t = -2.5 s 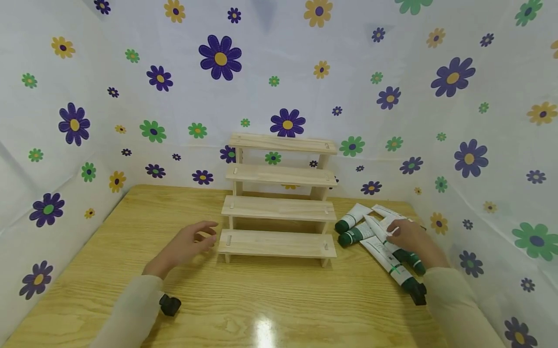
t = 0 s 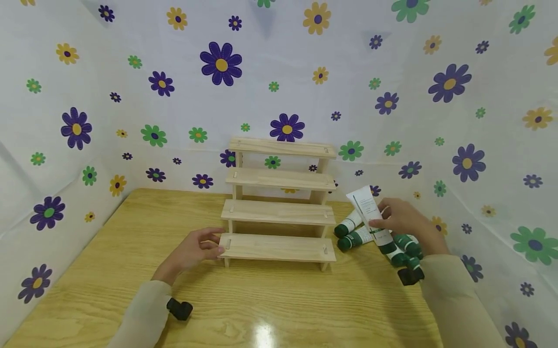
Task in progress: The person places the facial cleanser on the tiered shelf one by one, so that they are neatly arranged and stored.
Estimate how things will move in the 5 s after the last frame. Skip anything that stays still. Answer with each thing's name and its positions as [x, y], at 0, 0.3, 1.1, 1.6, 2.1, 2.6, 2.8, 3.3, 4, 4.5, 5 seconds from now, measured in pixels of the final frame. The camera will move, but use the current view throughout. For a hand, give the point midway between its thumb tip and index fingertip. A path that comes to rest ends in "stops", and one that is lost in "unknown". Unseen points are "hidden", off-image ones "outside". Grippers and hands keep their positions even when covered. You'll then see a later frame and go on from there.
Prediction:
white cleanser tube with green cap and printed text: [372, 220] [368, 205] [343, 168] [328, 152] [313, 137] [298, 128] [291, 123] [274, 119] [260, 121] stops
right hand: [371, 219] [366, 205] [343, 167] [329, 152] [315, 138] [299, 128] [292, 125] [275, 120] [261, 120] [262, 120] [287, 124]

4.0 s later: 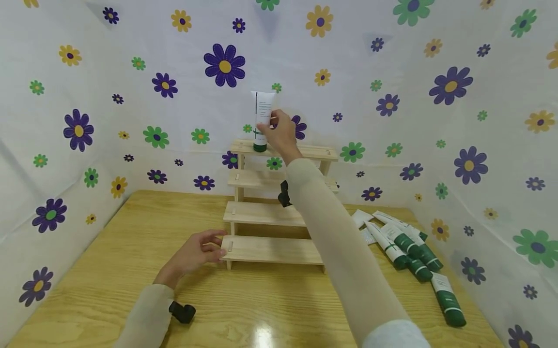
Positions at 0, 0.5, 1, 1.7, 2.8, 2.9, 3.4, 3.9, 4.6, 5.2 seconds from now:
right hand: [264, 121] [265, 121] [290, 125] [339, 151] [374, 213] [376, 216] [383, 229] [386, 235] [383, 240] [378, 240]

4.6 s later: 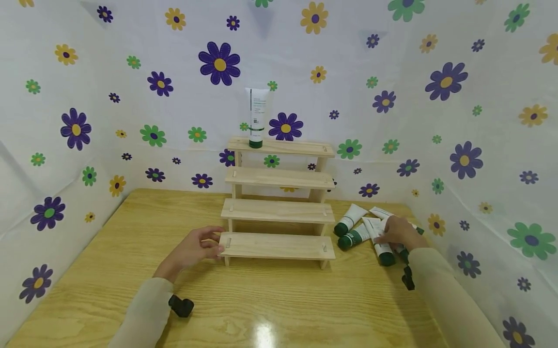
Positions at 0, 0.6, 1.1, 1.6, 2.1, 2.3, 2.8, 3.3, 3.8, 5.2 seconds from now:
white cleanser tube with green cap and printed text: [380, 242] [376, 241] [375, 240] [379, 234] [380, 221] [378, 211] [378, 186] [371, 165] [357, 151] [316, 125]
right hand: [380, 237] [374, 237] [376, 237] [380, 230] [380, 218] [380, 210] [379, 186] [373, 163] [359, 150] [319, 126]

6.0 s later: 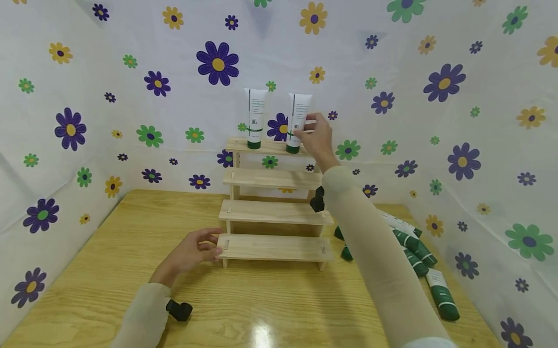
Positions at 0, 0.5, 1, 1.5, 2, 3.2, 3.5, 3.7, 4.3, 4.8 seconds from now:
right hand: [301, 125] [296, 124] [294, 124] [307, 134] [341, 159] [355, 214] [352, 220] [351, 221] [344, 218] [340, 219]

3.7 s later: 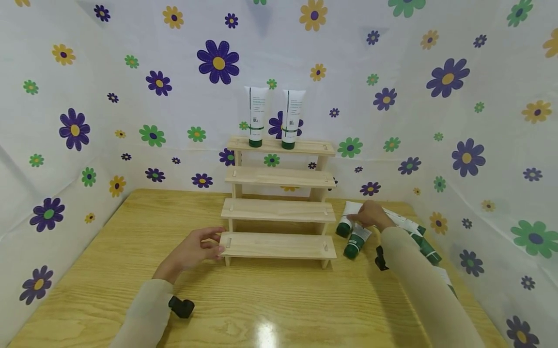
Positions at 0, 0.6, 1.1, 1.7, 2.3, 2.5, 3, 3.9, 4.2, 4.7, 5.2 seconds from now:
plain white cleanser tube with green cap: [349, 218] [346, 217] [342, 215] [345, 207] [349, 188] [352, 182] [355, 163] [352, 136] [350, 130] [344, 125] [335, 122]
right hand: [353, 219] [347, 216] [343, 217] [346, 209] [352, 189] [353, 184] [358, 166] [354, 142] [351, 138] [347, 132] [338, 128]

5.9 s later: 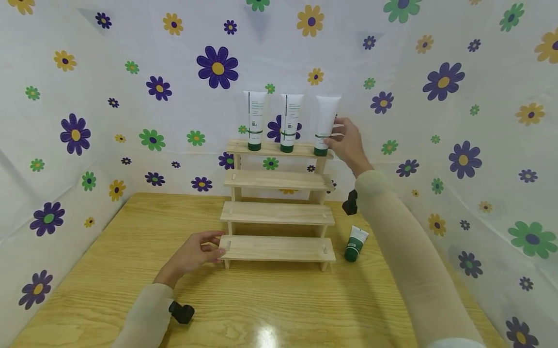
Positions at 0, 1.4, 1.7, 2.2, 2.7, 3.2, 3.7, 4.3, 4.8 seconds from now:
right hand: [328, 132] [325, 132] [325, 132] [326, 131] [333, 133] [343, 167] [354, 211] [350, 238] [355, 241]

